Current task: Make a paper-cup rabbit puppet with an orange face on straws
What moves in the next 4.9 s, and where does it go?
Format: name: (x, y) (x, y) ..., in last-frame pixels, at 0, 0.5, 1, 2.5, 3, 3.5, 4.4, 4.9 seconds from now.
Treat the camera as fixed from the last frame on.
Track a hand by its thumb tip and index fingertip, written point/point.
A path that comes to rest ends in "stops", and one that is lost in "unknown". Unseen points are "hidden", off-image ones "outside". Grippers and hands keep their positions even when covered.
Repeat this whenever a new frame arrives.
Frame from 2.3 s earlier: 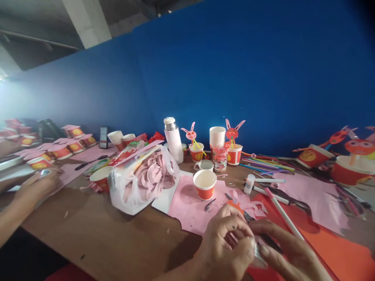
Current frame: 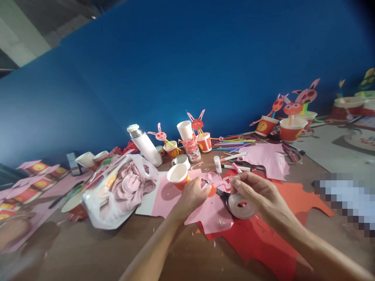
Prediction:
clear tape roll: (241, 205) (241, 204) (236, 196) (251, 198) hidden hidden (232, 203) (232, 204)
orange paper rabbit face: (210, 190) (212, 193) (213, 216) (223, 197) (219, 237) (222, 215) (221, 193) (219, 193)
bundle of colored straws: (205, 183) (203, 183) (167, 197) (220, 227) (188, 205) (198, 205) (214, 204) (216, 204)
left hand: (207, 185)/(204, 190) (205, 185)/(201, 188) (196, 229)/(211, 237) (217, 227)/(221, 224) (218, 236)/(200, 246) (218, 212)/(210, 230) (215, 203)/(212, 195) (217, 205)/(222, 204)
right hand: (234, 180)/(234, 189) (232, 178)/(233, 187) (233, 180)/(236, 177) (239, 199)/(241, 196) unknown

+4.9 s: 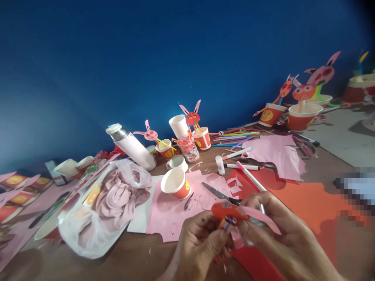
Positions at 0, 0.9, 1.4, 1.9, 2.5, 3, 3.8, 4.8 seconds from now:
clear tape roll: (249, 233) hidden hidden hidden (243, 224) (241, 224) (238, 220) (245, 224)
orange paper rabbit face: (229, 212) hidden hidden (211, 194) (224, 201) (224, 202) (223, 201) (229, 203)
bundle of colored straws: (226, 227) hidden hidden (207, 231) (216, 243) (217, 246) (217, 244) (224, 246)

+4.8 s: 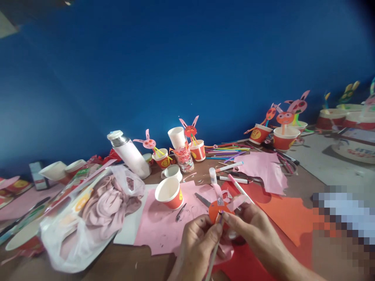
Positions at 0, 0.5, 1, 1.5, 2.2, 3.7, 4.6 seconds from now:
clear tape roll: (232, 231) (229, 231) (227, 226) (221, 251) (215, 249) (219, 239) (223, 244)
orange paper rabbit face: (220, 212) (215, 211) (192, 204) (194, 208) (189, 210) (198, 207) (202, 208)
bundle of colored straws: (213, 254) (209, 249) (184, 236) (192, 210) hidden hidden hidden
left hand: (224, 222)/(224, 231) (220, 212)/(222, 218) (191, 202)/(195, 211) (194, 205)/(196, 220) (190, 214)/(198, 224) (194, 216)/(204, 216) (197, 217)/(208, 222)
right hand: (221, 210)/(222, 211) (218, 211)/(222, 214) (228, 202)/(223, 214) (205, 219)/(213, 234) (194, 210)/(201, 224) (201, 206)/(208, 218) (205, 209)/(213, 222)

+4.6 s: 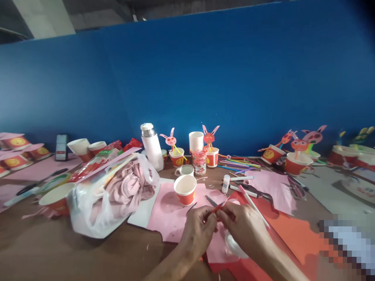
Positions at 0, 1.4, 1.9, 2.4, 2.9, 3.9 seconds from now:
clear tape roll: (236, 244) (237, 240) (236, 243) (236, 243) (237, 246) (231, 214)
orange paper rabbit face: (219, 208) (217, 206) (220, 209) (220, 209) (222, 211) (233, 183)
left hand: (215, 214)/(224, 222) (217, 208)/(216, 221) (218, 212)/(225, 217) (217, 215)/(227, 218) (218, 214)/(223, 229) (224, 184)/(225, 199)
right hand: (221, 210)/(226, 224) (227, 209)/(229, 223) (224, 208)/(231, 225) (223, 207)/(229, 223) (225, 211)/(231, 226) (239, 197)/(232, 188)

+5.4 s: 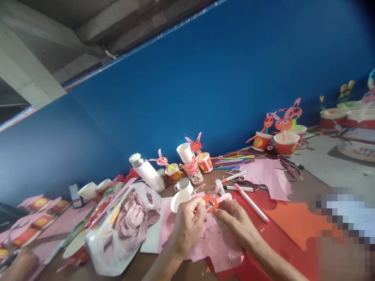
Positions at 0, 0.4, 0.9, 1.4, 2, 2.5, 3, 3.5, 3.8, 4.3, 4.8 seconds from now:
clear tape roll: (226, 234) (225, 232) (222, 233) (222, 231) (227, 237) (228, 243) (228, 244) (224, 251) (220, 250) (207, 240) (214, 235)
orange paper rabbit face: (211, 203) (211, 203) (210, 207) (209, 208) (209, 214) (208, 222) (209, 224) (205, 225) (204, 226) (194, 224) (196, 229)
bundle of colored straws: (206, 210) (208, 209) (207, 213) (208, 216) (197, 244) (196, 262) (197, 262) (189, 270) (180, 275) (169, 272) (185, 271)
left hand: (201, 202)/(203, 217) (203, 203)/(203, 218) (203, 204)/(203, 221) (204, 208)/(205, 222) (204, 215)/(210, 226) (213, 221)/(214, 234) (204, 215)/(202, 236) (208, 227)/(210, 244) (207, 223)/(206, 244) (196, 222)/(196, 236) (199, 224)/(202, 236)
right hand: (215, 209)/(215, 215) (216, 212)/(213, 215) (211, 208)/(207, 215) (208, 208)/(208, 221) (209, 218)/(212, 224) (212, 228)/(213, 234) (210, 228)/(211, 231) (207, 231)/(206, 237) (208, 218)/(209, 221) (204, 247)/(201, 232) (209, 242)/(201, 235)

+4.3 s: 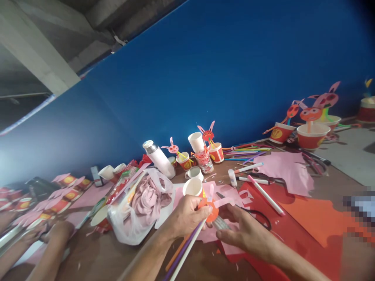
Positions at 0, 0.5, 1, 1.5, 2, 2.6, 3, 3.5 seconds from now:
clear tape roll: (221, 226) (229, 223) (222, 220) hidden hidden (227, 212) (230, 214) (229, 211)
orange paper rabbit face: (209, 210) (211, 215) (208, 218) (213, 216) (217, 217) (211, 216) stops
bundle of colored straws: (185, 250) (201, 251) (209, 252) (219, 248) (230, 260) (224, 261) (226, 260) (225, 257)
left hand: (210, 208)/(210, 221) (214, 210)/(217, 222) (210, 210)/(214, 221) (217, 212)/(219, 224) (222, 218)/(222, 223) (215, 213)/(217, 222) (217, 214)/(215, 225) (216, 211)/(219, 221)
right hand: (219, 232)/(215, 218) (224, 228)/(215, 220) (220, 220)/(215, 216) (221, 212)/(224, 216) (225, 214)/(226, 217) (230, 212)/(231, 217) (239, 210)/(234, 214) (235, 210)/(232, 211)

